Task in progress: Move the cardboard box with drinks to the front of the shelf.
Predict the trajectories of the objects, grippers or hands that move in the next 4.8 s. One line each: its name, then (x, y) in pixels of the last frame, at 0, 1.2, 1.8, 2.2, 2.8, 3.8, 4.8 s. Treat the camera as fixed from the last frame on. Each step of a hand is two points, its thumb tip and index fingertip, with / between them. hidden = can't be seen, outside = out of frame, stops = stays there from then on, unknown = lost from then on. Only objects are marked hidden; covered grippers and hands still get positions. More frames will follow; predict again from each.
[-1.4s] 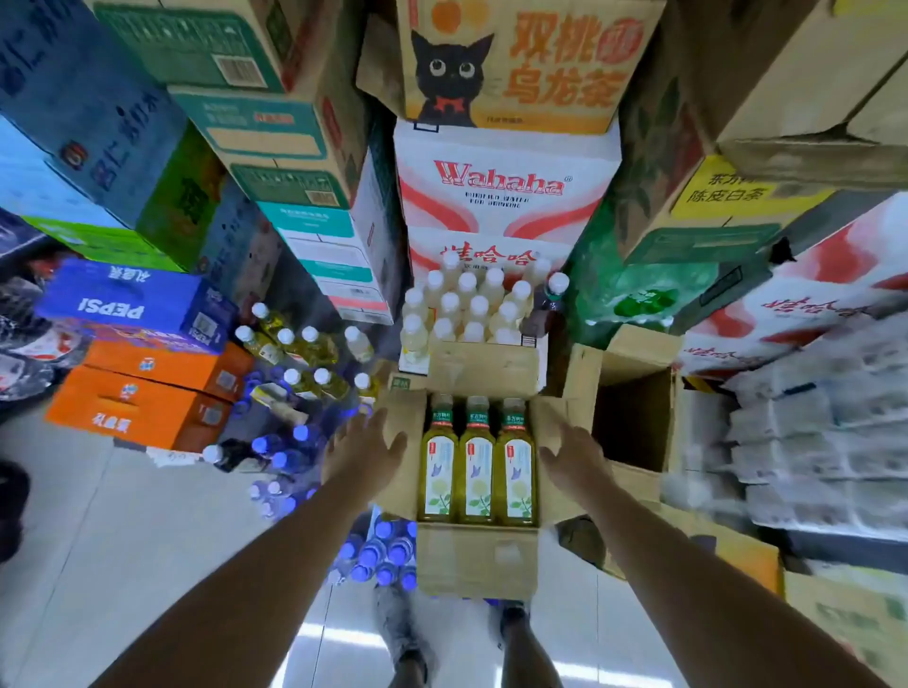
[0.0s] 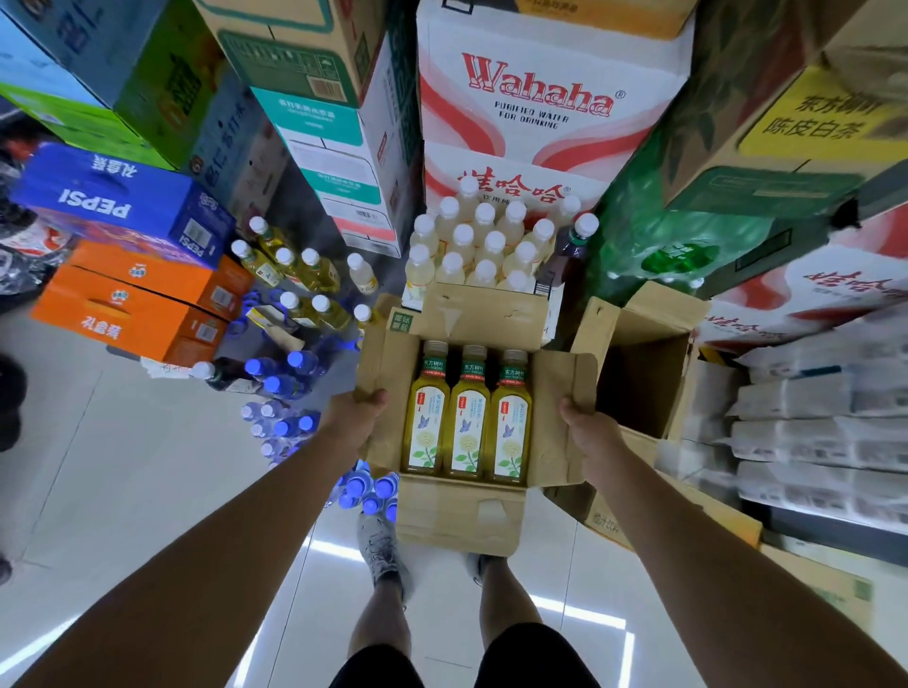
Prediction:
open cardboard drink box: (468, 418) outside outside outside outside hidden hidden
green-collared yellow tea bottle: (468, 417) outside outside outside outside hidden hidden
green-collared yellow tea bottle: (509, 421) outside outside outside outside hidden hidden
green-collared yellow tea bottle: (427, 413) outside outside outside outside hidden hidden
left hand: (387, 391)/(365, 399) outside outside outside unknown
right hand: (565, 395)/(574, 410) outside outside outside outside unknown

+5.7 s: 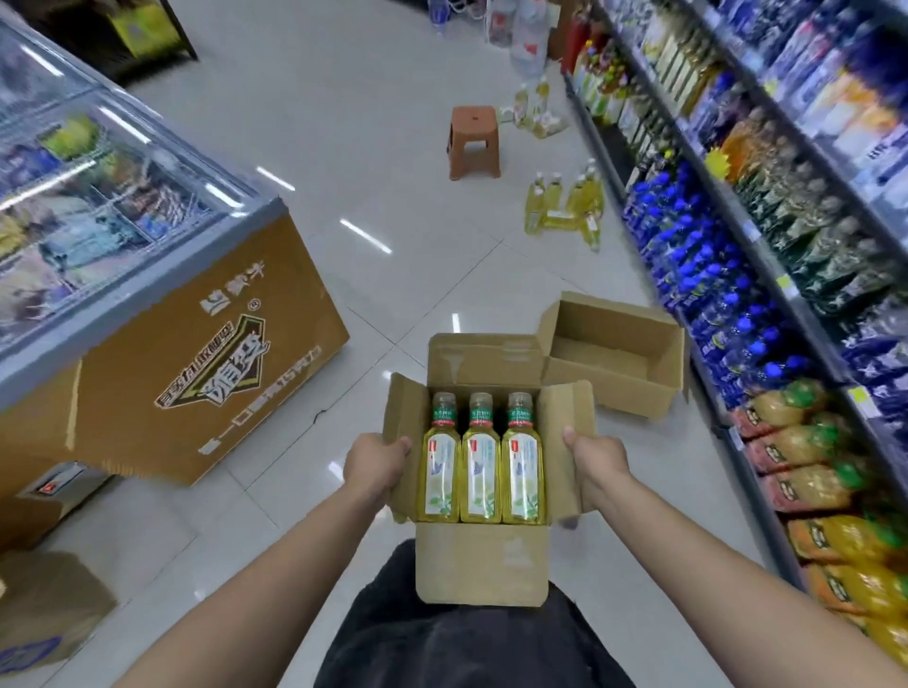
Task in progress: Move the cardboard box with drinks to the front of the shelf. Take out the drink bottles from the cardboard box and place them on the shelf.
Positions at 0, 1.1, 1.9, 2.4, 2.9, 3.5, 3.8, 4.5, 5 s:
open cardboard drink box: (482, 465) (480, 76) outside outside (603, 20) (582, 82) (576, 109) (583, 100) (577, 117)
green-collared yellow tea bottle: (481, 462) (480, 71) outside outside (605, 16) (584, 80) (578, 107) (584, 98) (577, 112)
green-collared yellow tea bottle: (522, 464) (501, 85) (580, 4) outside (605, 36) (584, 98) (578, 124) (583, 114) (575, 130)
green-collared yellow tea bottle: (441, 462) (461, 72) outside outside (600, 10) (581, 74) (576, 101) (581, 93) (571, 106)
left hand: (409, 433)/(403, 448) (451, 38)/(445, 40) outside outside outside (587, 57)/(582, 57) (582, 83)/(574, 87) (584, 78)/(594, 81) (591, 103)/(600, 105)
right hand: (564, 427)/(571, 440) (526, 65)/(525, 78) outside outside (629, 11)/(620, 22) (603, 81)/(594, 88) (595, 109)/(587, 117) (602, 98)/(609, 100) (592, 114)/(595, 113)

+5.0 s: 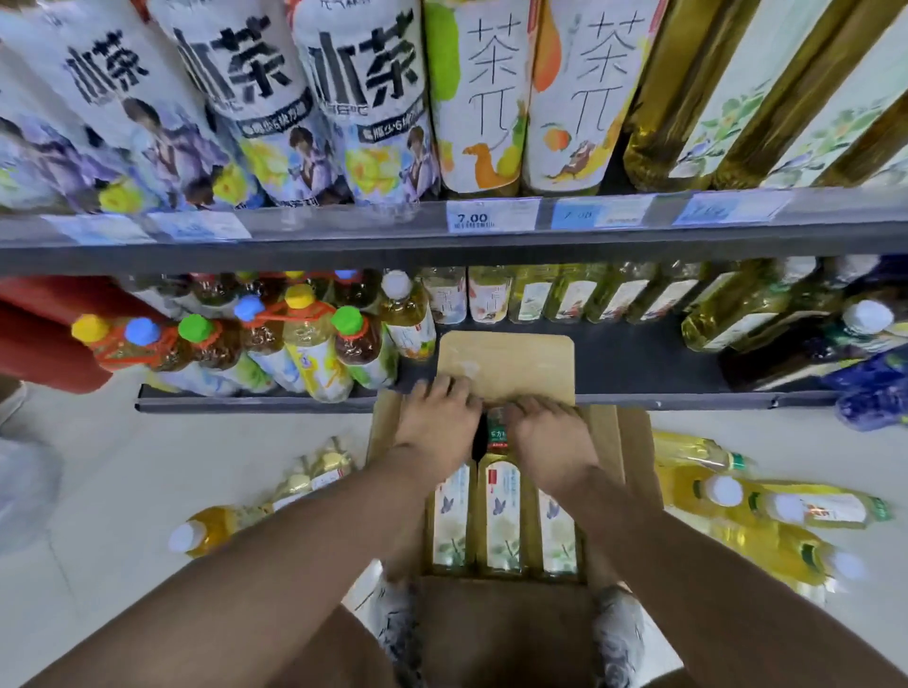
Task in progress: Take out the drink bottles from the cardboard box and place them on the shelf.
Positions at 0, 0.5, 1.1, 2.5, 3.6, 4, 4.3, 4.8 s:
green-collared yellow tea bottle: (501, 504) (501, 504) (501, 504) (488, 426) (448, 419) (438, 420) (423, 366) hidden
green-collared yellow tea bottle: (556, 518) (556, 518) (556, 518) (561, 531) (533, 491) (543, 454) (604, 403) hidden
left hand: (458, 429)/(466, 395) (421, 497)/(435, 454) (438, 453)/(443, 440) (522, 479)/(474, 418) (474, 444)/(430, 401) (484, 458)/(422, 387) (519, 443)/(410, 283) unknown
right hand: (528, 446)/(515, 429) (519, 516)/(517, 498) (518, 455)/(523, 441) (583, 441)/(583, 421) (498, 437)/(529, 437) (522, 407)/(535, 393) (570, 299)/(620, 233) unknown

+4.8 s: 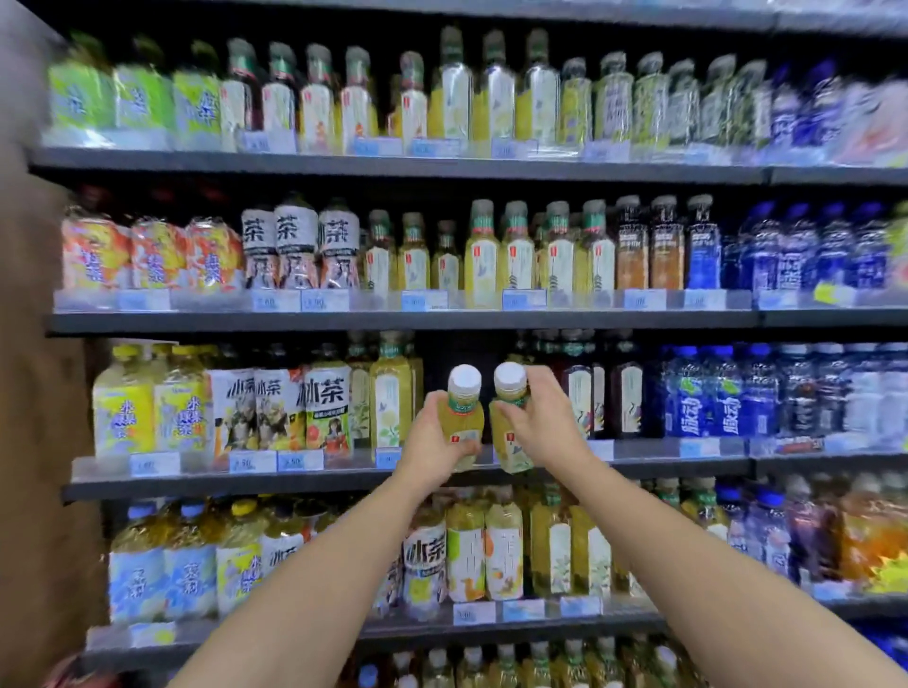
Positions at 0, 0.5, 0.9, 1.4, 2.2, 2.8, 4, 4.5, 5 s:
green-collared yellow tea bottle: (461, 417) (455, 389) (463, 402) (463, 399) (467, 390) (467, 385) (456, 383) (465, 383) (469, 384)
green-collared yellow tea bottle: (512, 418) (495, 391) (495, 397) (496, 397) (496, 390) (492, 383) (484, 383) (490, 383) (492, 382)
left hand: (480, 446)/(456, 403) (476, 403)/(448, 376) (479, 411)/(460, 399) (466, 409)/(457, 393) (463, 430)/(469, 400) (461, 428)/(467, 398) (452, 434)/(467, 402) (451, 433)/(466, 400) (455, 429)/(460, 397)
right hand: (499, 403)/(510, 376) (485, 374)/(492, 359) (488, 380)/(496, 364) (491, 422)/(487, 403) (512, 428)/(495, 396) (503, 419)/(493, 389) (477, 385)/(485, 384) (503, 381)/(500, 380) (504, 408)/(498, 401)

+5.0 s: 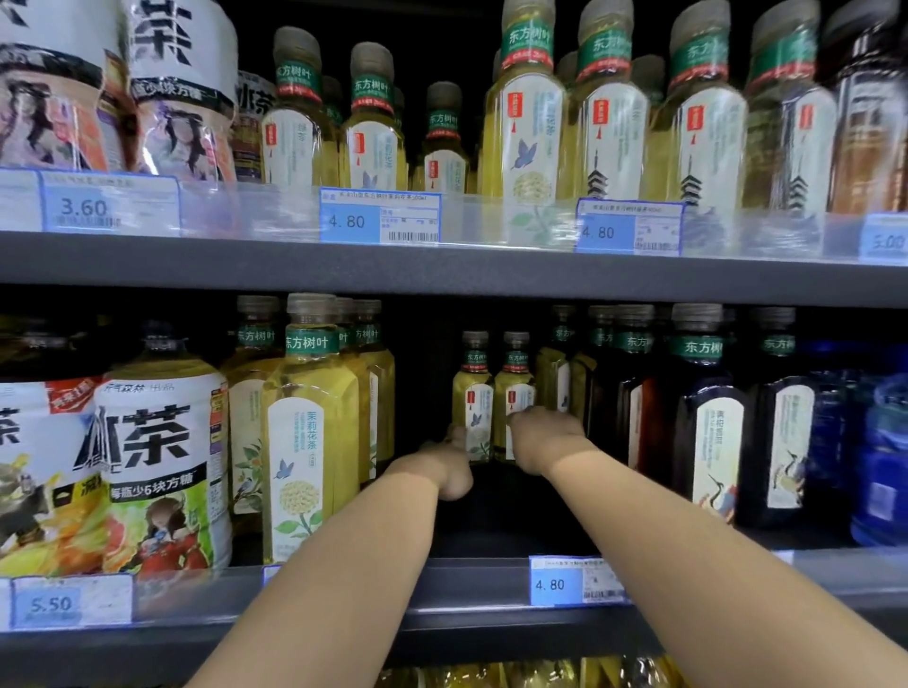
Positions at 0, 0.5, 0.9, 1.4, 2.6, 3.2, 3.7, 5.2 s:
left hand: (448, 480)/(459, 420) (489, 489)/(483, 469) outside outside outside outside outside (562, 566)/(448, 441)
right hand: (535, 446)/(523, 430) (556, 478)/(539, 447) outside outside outside outside outside (694, 382)/(737, 315)

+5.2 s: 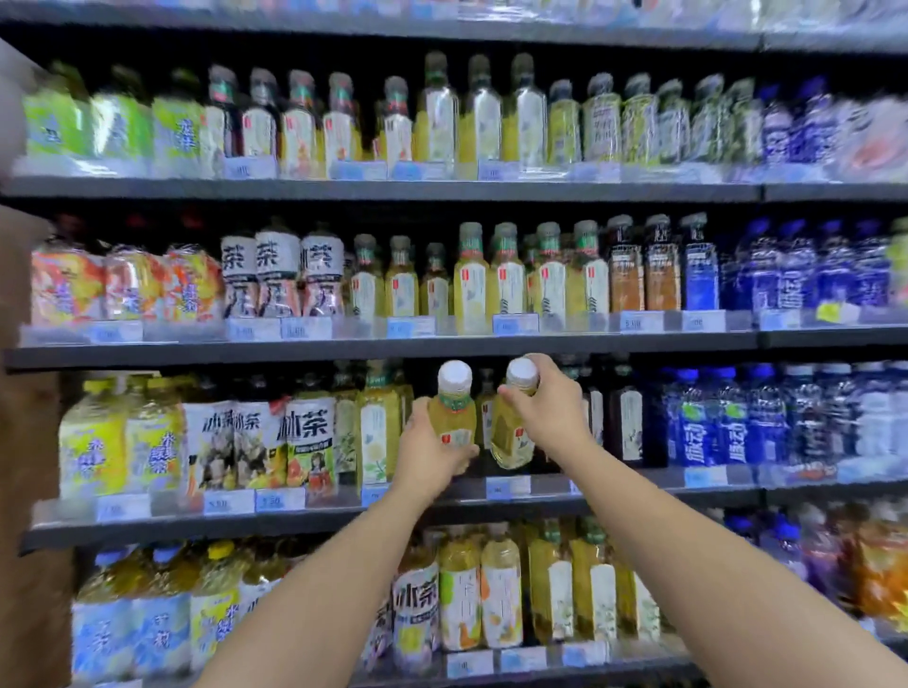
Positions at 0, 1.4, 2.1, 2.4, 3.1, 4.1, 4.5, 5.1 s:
green-collared yellow tea bottle: (453, 417) (441, 419) (433, 417) (433, 414) (437, 411) (436, 413) (436, 413) hidden
green-collared yellow tea bottle: (514, 416) (492, 421) (490, 415) (491, 413) (492, 412) (494, 416) (494, 416) hidden
left hand: (481, 448)/(442, 410) (454, 458)/(448, 445) (443, 471)/(440, 441) (442, 461)/(438, 435) (445, 453)/(440, 446) (458, 453)/(458, 448) (466, 555)/(472, 538) outside
right hand: (503, 384)/(519, 365) (482, 460)/(488, 444) (469, 450)/(499, 443) (472, 448)/(483, 434) (476, 454)/(481, 429) (492, 446)/(495, 437) (506, 544)/(503, 540) outside

